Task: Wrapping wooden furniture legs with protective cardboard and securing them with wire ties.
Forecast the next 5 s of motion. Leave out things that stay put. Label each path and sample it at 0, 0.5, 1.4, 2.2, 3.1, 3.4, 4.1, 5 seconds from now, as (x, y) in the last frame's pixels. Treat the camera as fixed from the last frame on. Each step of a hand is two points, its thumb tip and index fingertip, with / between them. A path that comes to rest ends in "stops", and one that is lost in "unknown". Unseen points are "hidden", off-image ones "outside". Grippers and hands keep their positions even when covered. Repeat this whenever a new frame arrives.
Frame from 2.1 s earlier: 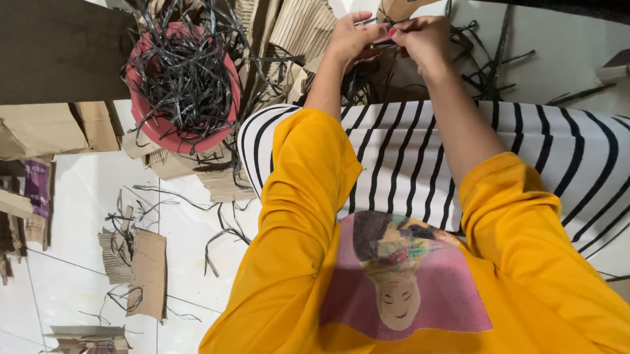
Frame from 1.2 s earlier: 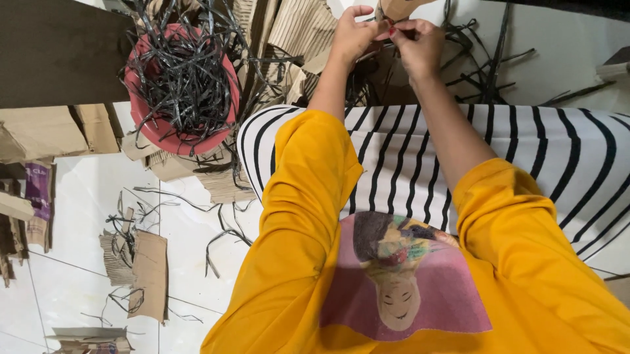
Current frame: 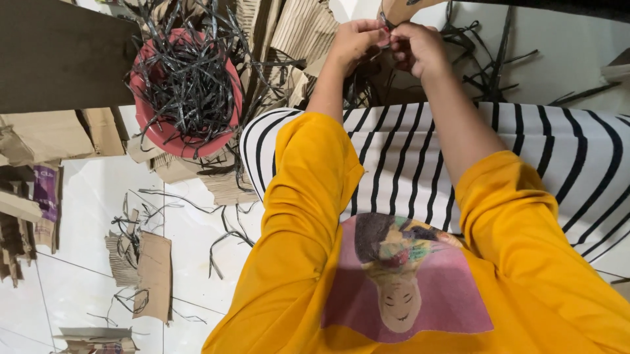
corrugated cardboard sheet: (303, 32) (303, 32) (303, 32) (303, 32) (303, 32) (303, 32) (303, 32) (290, 27)
black plastic tie: hidden hidden hidden hidden (467, 62) (405, 53) (306, 42) (327, 2)
left hand: (387, 36)/(385, 28) (387, 41)/(387, 30) (373, 20)/(379, 21) (382, 63)/(373, 65) (399, 111)/(384, 86) (413, 140)/(404, 131) (413, 150)/(415, 142) (398, 141)/(409, 144)
right hand: (392, 33)/(395, 41) (391, 33)/(397, 38) (401, 27)/(397, 34) (481, 50)/(487, 55) (474, 68)/(464, 68) (414, 80)/(406, 81) (292, 44)/(308, 45) (304, 8)/(321, 16)

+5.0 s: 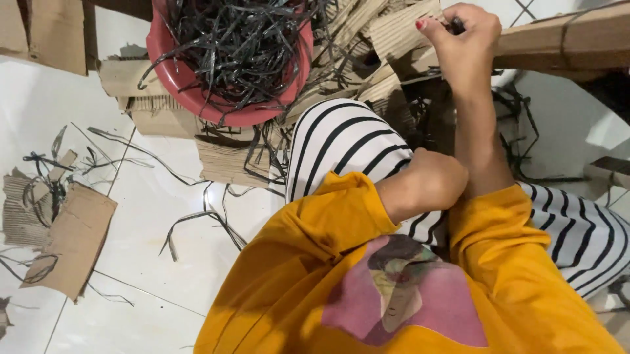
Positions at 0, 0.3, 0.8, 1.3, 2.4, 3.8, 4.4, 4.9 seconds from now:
corrugated cardboard sheet: (402, 31) (465, 68) outside outside outside outside outside outside
black plastic tie: (454, 26) (532, 90) (577, 171) (621, 251) hidden hidden hidden outside
left hand: (452, 187)/(454, 190) (459, 202)/(448, 185) (485, 234)/(511, 220) outside (569, 163)/(561, 166) (588, 126)/(618, 68) (586, 97)/(607, 60) outside
right hand: (423, 18)/(439, 36) (496, 75)/(505, 74) outside outside (622, 142)/outside outside outside outside

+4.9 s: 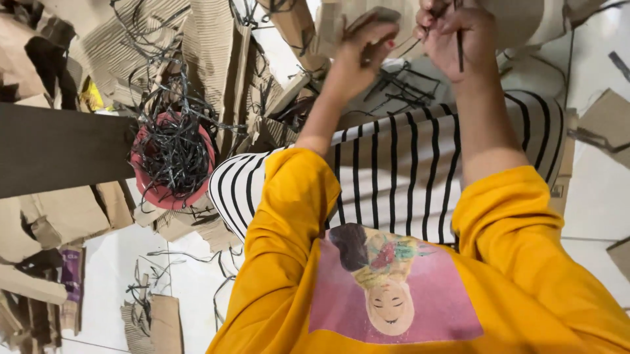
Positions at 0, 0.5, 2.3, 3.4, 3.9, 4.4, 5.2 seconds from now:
corrugated cardboard sheet: (428, 25) (428, 25) (452, 25) (450, 32) (465, 29) (459, 31) (462, 33)
black plastic tie: (459, 41) (414, 23) (395, 45) (396, 64) (401, 40) (398, 49) (397, 40)
left hand: (389, 44)/(397, 31) (387, 39)/(408, 36) (404, 63)/(411, 75) (402, 90)/(382, 71) (408, 69)/(411, 64) (396, 69)/(404, 69) (396, 64)/(400, 55)
right hand: (444, 30)/(448, 5) outside (391, 7)/(383, 5) (390, 15)/(392, 12) (392, 44)/(386, 10) (386, 41)/(383, 2) (403, 43)/(396, 44)

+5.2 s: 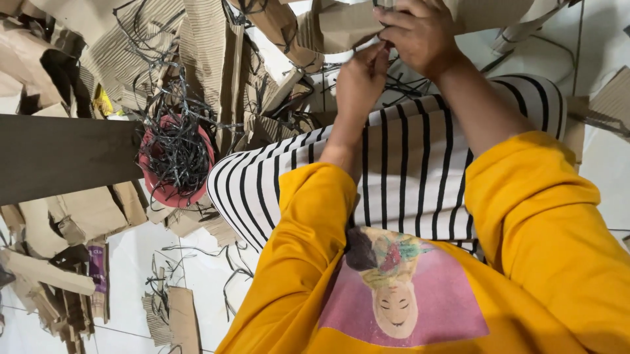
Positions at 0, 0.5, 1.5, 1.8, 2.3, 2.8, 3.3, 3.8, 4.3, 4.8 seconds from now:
corrugated cardboard sheet: (448, 18) (450, 13) (460, 13) (466, 7) (460, 7) stops
black plastic tie: (382, 29) (379, 15) (392, 16) (394, 7) (401, 9) (391, 5) (385, 7) (387, 10) (389, 9) outside
left hand: (382, 54)/(387, 44) (324, 50)/(325, 5) (389, 17)/(401, 3) (397, 9)/(391, 18) (384, 2)/(377, 16) (386, 15)/(387, 26) (387, 24)/(381, 9) (382, 33)/(384, 12) (385, 15)/(394, 13) (398, 5)/(404, 11)
right hand: (389, 32)/(381, 33) (394, 28)/(382, 28) (393, 18)/(395, 17) (401, 16)/(399, 22) outside outside (395, 9)/(386, 7) (391, 17)/(388, 14) (395, 16)/(391, 17) (418, 8)/(410, 9)

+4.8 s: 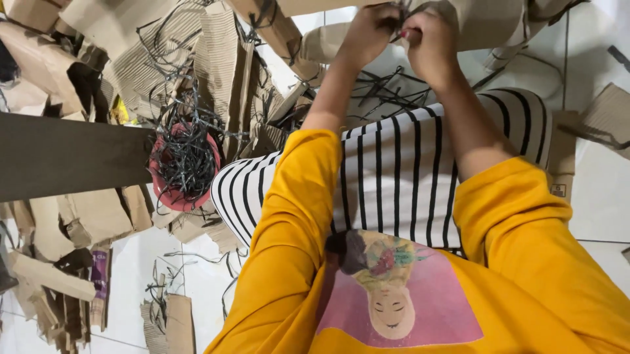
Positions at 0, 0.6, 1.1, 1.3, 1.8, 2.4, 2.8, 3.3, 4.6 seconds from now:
black plastic tie: (401, 22) (387, 32) (382, 41) (386, 39) (385, 23) (383, 21) (379, 22) stops
left hand: (393, 27)/(398, 32) (374, 20)/(369, 24) (368, 23)/(372, 33) (365, 14)/(371, 30) (385, 25)/(386, 37) (380, 24)/(382, 34) (376, 25)/(372, 33) (377, 35)/(371, 23) (371, 27)/(364, 31)
right hand: (411, 29)/(404, 30) (402, 37)/(398, 35) (413, 77)/(404, 70) (407, 77)/(397, 64) (396, 14)/(390, 18) (391, 19)/(391, 23) (380, 28)/(384, 21) (390, 24)/(385, 23) (393, 25)/(390, 33)

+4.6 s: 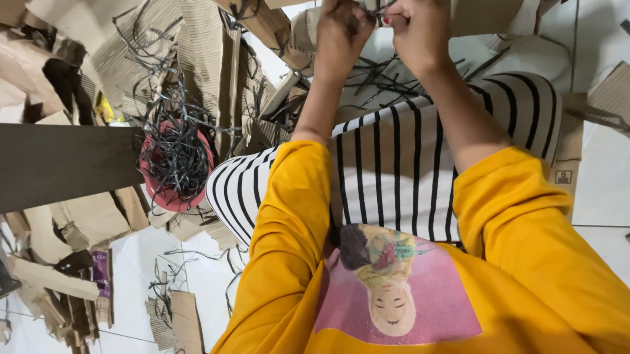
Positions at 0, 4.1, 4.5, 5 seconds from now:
black plastic tie: (376, 14) (360, 18) stops
black plastic tie: hidden (321, 52) (308, 55) (307, 52)
left hand: (367, 15)/(360, 20) (325, 67)/(332, 75) (312, 71)/(321, 72) (310, 65)/(321, 72)

